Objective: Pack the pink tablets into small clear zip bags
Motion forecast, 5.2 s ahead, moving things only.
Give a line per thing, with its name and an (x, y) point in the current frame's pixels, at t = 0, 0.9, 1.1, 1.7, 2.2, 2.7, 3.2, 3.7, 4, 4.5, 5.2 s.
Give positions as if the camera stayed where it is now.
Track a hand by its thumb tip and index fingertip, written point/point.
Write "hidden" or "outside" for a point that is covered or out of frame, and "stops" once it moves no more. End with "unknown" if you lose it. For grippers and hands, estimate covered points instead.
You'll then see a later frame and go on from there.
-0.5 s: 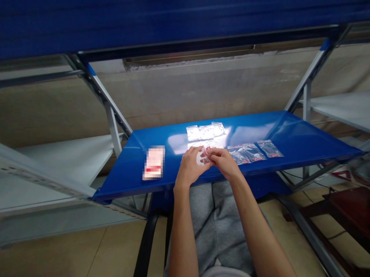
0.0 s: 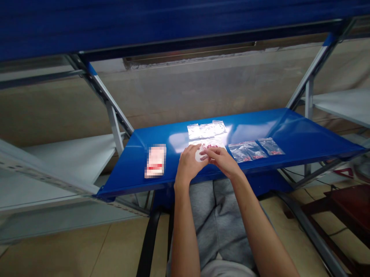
right hand: (203, 152)/(202, 155) (224, 151)/(221, 149) (220, 151)/(217, 150) (219, 150)/(218, 151) (219, 150)/(218, 151) (210, 151)/(211, 154) (219, 150)/(215, 149) (216, 150)/(214, 149) (217, 149)/(215, 150) (207, 152)/(205, 154) (214, 153)/(213, 153)

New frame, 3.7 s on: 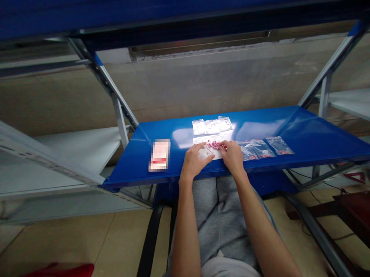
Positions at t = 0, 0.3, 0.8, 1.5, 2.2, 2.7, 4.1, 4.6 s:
right hand: (221, 146)/(219, 146) (222, 146)/(220, 146) (211, 147)/(210, 150) (218, 149)/(217, 150) (218, 146)/(216, 148) (222, 147)/(221, 148) stops

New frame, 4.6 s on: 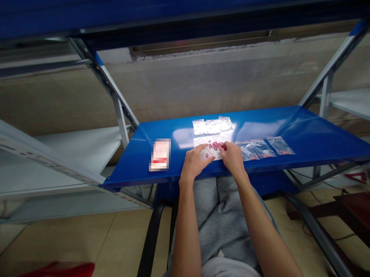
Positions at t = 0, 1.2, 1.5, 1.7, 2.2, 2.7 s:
right hand: (221, 147)/(220, 149) (224, 148)/(222, 147) (224, 146)/(222, 147) (214, 147)/(214, 149) (214, 148)/(215, 155) (215, 152)/(214, 154)

